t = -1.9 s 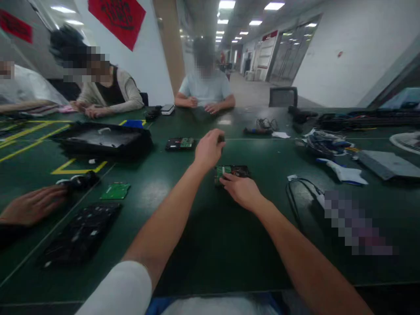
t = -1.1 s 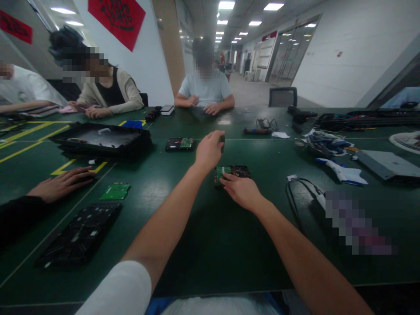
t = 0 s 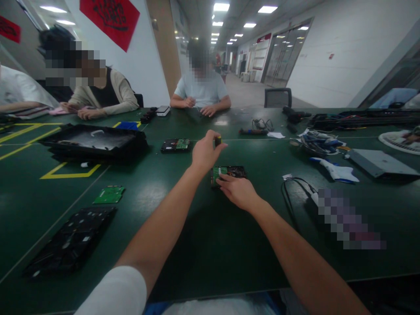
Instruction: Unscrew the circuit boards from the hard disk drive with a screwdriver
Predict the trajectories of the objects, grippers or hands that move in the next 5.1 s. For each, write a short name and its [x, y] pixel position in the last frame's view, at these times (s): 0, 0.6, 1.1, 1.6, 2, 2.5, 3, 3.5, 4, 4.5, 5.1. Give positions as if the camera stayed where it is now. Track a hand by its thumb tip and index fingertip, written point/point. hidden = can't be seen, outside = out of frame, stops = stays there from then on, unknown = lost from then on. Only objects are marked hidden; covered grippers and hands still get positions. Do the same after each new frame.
left hand: [224, 144]/[220, 136] [219, 143]/[220, 134] [217, 142]/[220, 134] [225, 146]/[222, 138] [221, 143]/[220, 137] [221, 143]/[222, 137] [220, 143]/[221, 136] [220, 143]/[221, 136] [219, 142]/[220, 136] [219, 141]/[220, 135] [217, 140]/[218, 134]
right hand: [222, 187]/[217, 181] [223, 186]/[217, 181] [223, 187]/[216, 180] [223, 187]/[216, 180] [222, 187]/[216, 180] [222, 188]/[216, 180] [223, 184]/[218, 176] [255, 167]/[252, 166] [249, 171]/[247, 170] [250, 170]/[249, 172] [222, 171]/[221, 173]

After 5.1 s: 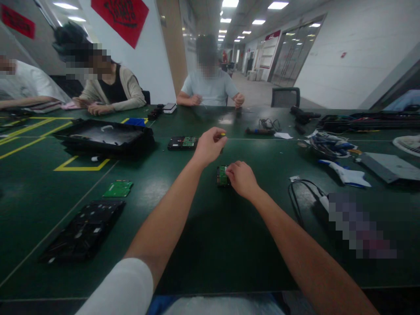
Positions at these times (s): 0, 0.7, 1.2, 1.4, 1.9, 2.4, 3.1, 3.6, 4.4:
yellow and black screwdriver: [222, 138] [221, 137] [221, 137] [221, 138] [224, 141] [225, 143] [225, 143] [227, 143] [226, 149]
left hand: [225, 138]/[227, 133] [225, 137]/[225, 132] [225, 138]/[226, 132] [225, 138]/[226, 133] [228, 140]/[229, 135] [228, 141]/[230, 136] [229, 142]/[229, 137] [233, 144]/[229, 140] [233, 138]/[232, 142]
right hand: [229, 170]/[228, 172] [223, 168]/[223, 170] [234, 168]/[234, 166] [225, 183]/[229, 168] [228, 188]/[228, 171] stops

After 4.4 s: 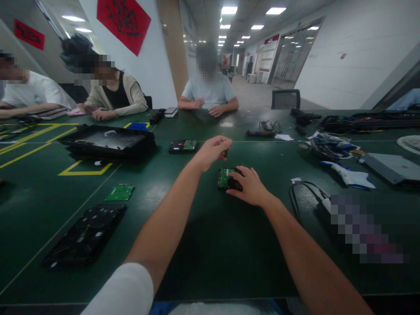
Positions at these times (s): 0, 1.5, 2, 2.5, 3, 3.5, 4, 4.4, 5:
left hand: [232, 141]/[232, 145] [227, 143]/[231, 146] [227, 142]/[229, 145] stops

